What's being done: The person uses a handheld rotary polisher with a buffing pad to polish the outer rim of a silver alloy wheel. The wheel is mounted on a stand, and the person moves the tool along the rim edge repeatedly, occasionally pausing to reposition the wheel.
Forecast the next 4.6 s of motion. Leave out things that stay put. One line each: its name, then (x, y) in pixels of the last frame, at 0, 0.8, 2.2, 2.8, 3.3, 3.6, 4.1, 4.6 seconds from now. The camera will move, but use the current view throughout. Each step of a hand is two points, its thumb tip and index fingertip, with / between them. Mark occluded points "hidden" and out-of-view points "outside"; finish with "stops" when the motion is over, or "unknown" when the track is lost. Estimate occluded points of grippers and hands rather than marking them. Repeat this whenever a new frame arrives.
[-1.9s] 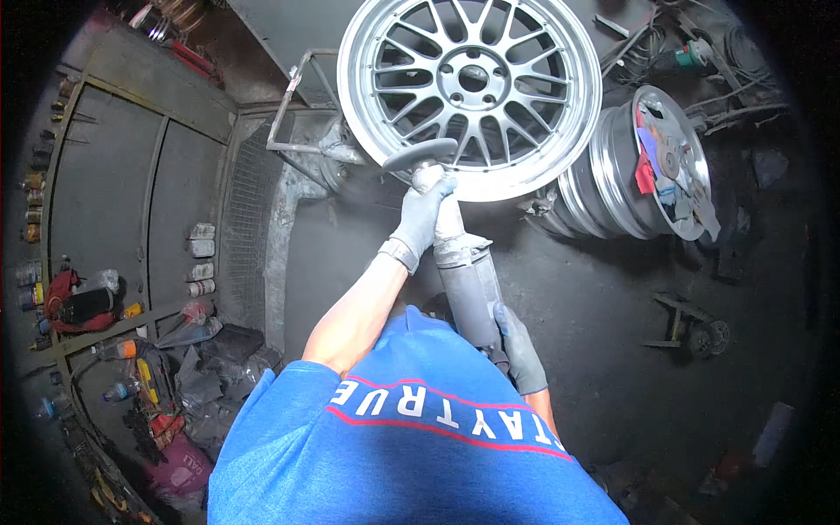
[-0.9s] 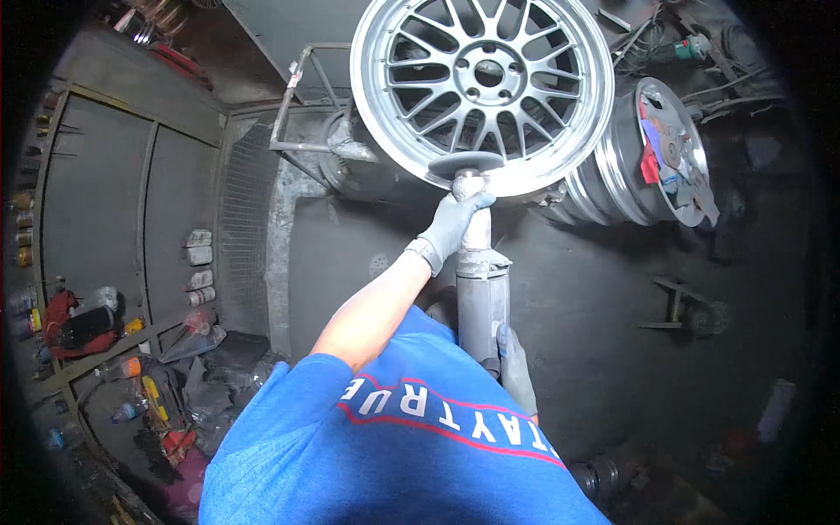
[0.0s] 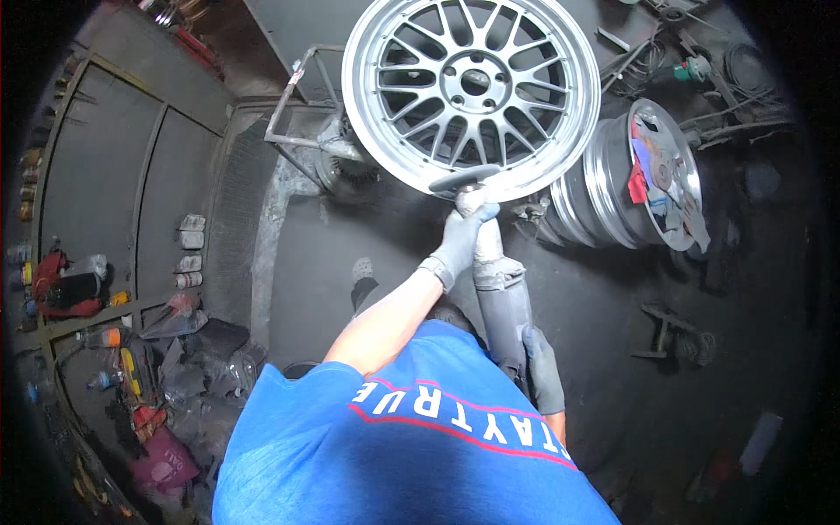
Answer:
gray rotary polisher with buffing pad: (499, 278) (513, 290) (454, 301) (390, 257) (457, 295) (478, 295) (409, 237) (376, 289)
left hand: (493, 208)/(488, 202) (508, 222)/(501, 219) (477, 244)/(472, 237) (407, 188)/(404, 179) (469, 229)/(462, 221) (479, 231)/(471, 223) (381, 174)/(376, 172) (316, 249)/(317, 241)
right hand: (528, 331)/(517, 327) (533, 338)/(526, 328) (460, 353)/(454, 346) (410, 306)/(394, 299) (477, 345)/(469, 338) (498, 339)/(491, 333) (452, 274)/(445, 265) (589, 117)/(597, 129)

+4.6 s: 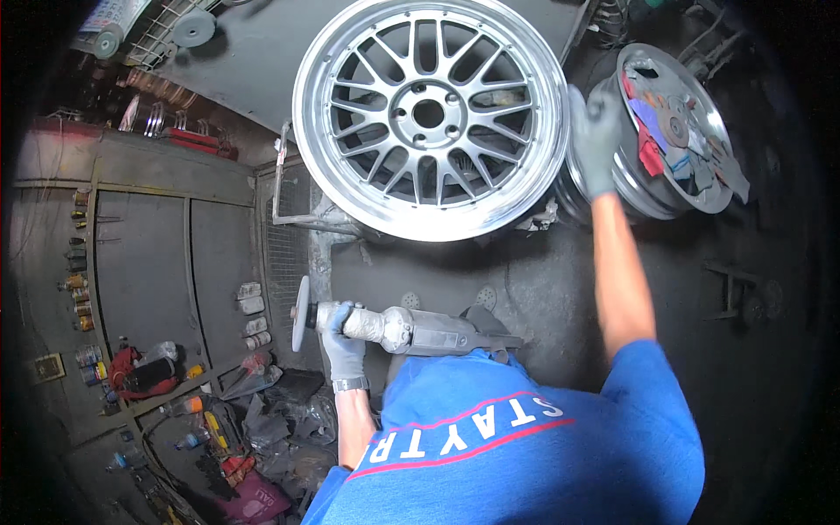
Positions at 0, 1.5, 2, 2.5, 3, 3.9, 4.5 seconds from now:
gray rotary polisher with buffing pad: (407, 332) (446, 316) (526, 320) (463, 315) (512, 303) (472, 291) (543, 301)
left hand: (344, 309)/(344, 301) (420, 259)/(414, 256) (522, 252)/(515, 247) (450, 248)/(445, 245) (494, 231)/(490, 228) (445, 222)/(444, 216) (519, 229)/(516, 228)
right hand: (571, 100)/(587, 108) (481, 354)/(485, 337) (545, 374)/(545, 361) (493, 368)/(494, 355) (551, 356)/(542, 349) (518, 343)/(514, 335) (578, 352)/(577, 339)

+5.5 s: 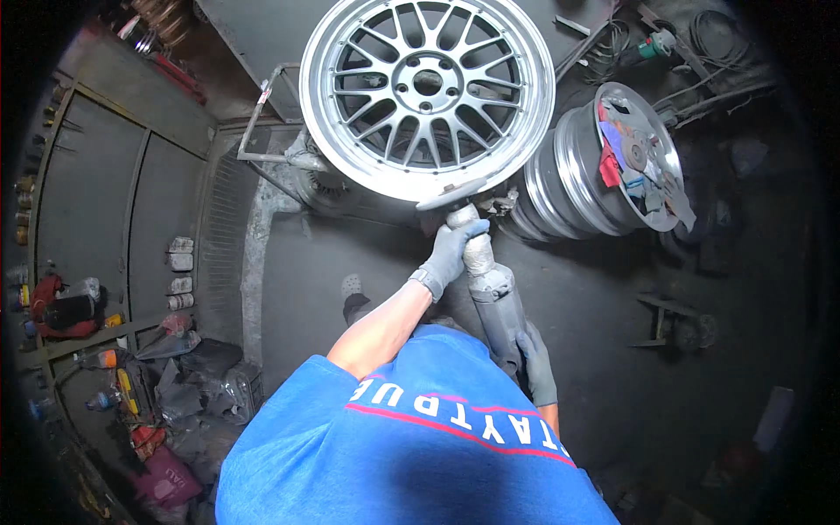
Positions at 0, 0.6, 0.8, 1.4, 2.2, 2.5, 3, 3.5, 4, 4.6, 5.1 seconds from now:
gray rotary polisher with buffing pad: (492, 287) (425, 262) (420, 260) (477, 297) (389, 275) (383, 255) (469, 294) (412, 266) (349, 253) (346, 277) (353, 277)
left hand: (484, 223)/(477, 220) (401, 200)/(401, 198) (395, 197)/(395, 195) (481, 234)/(476, 231) (394, 209)/(390, 201) (376, 182)/(372, 177) (467, 226)/(458, 222) (396, 198)/(391, 192) (310, 192)/(313, 192) (282, 249)/(285, 248) (289, 249)/(290, 245)
right hand: (519, 334)/(515, 321) (463, 309)/(463, 297) (457, 306)/(457, 293) (498, 349)/(495, 336) (415, 330)/(404, 321) (416, 306)/(407, 302) (497, 343)/(488, 336) (451, 313)/(445, 306) (397, 289)/(409, 280) (535, 75)/(555, 78) (532, 102)/(543, 110)

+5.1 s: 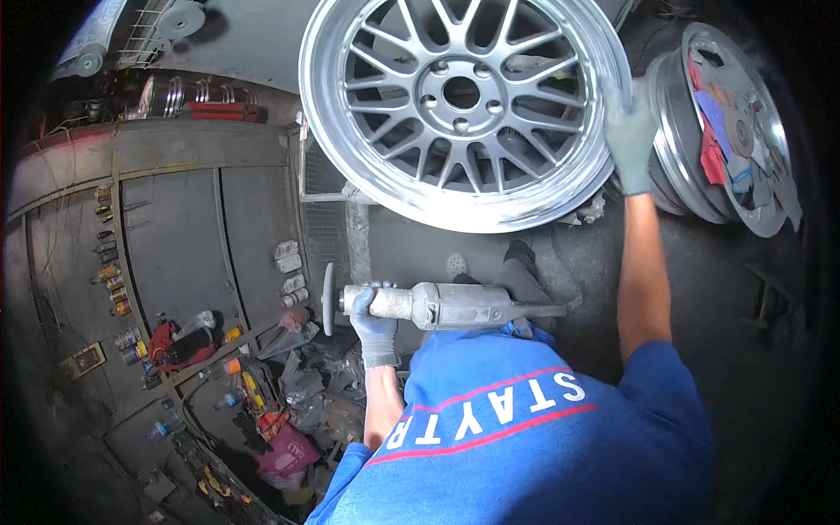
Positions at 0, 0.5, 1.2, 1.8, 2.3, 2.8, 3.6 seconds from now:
gray rotary polisher with buffing pad: (433, 306) (420, 298) (480, 304) (554, 312) (491, 283) (589, 303) (525, 286)
left hand: (367, 292)/(369, 284) (366, 270)/(365, 260) (449, 244)/(452, 239) (543, 235)/(543, 227) (459, 207)/(465, 204) (576, 212)/(578, 206) (493, 205)/(498, 202)
right hand: (603, 81)/(619, 86) (500, 276)/(512, 269) (512, 353)/(521, 331) (570, 379)/(581, 358) (528, 348)/(534, 330) (603, 383)/(608, 366) (562, 353)/(566, 337)

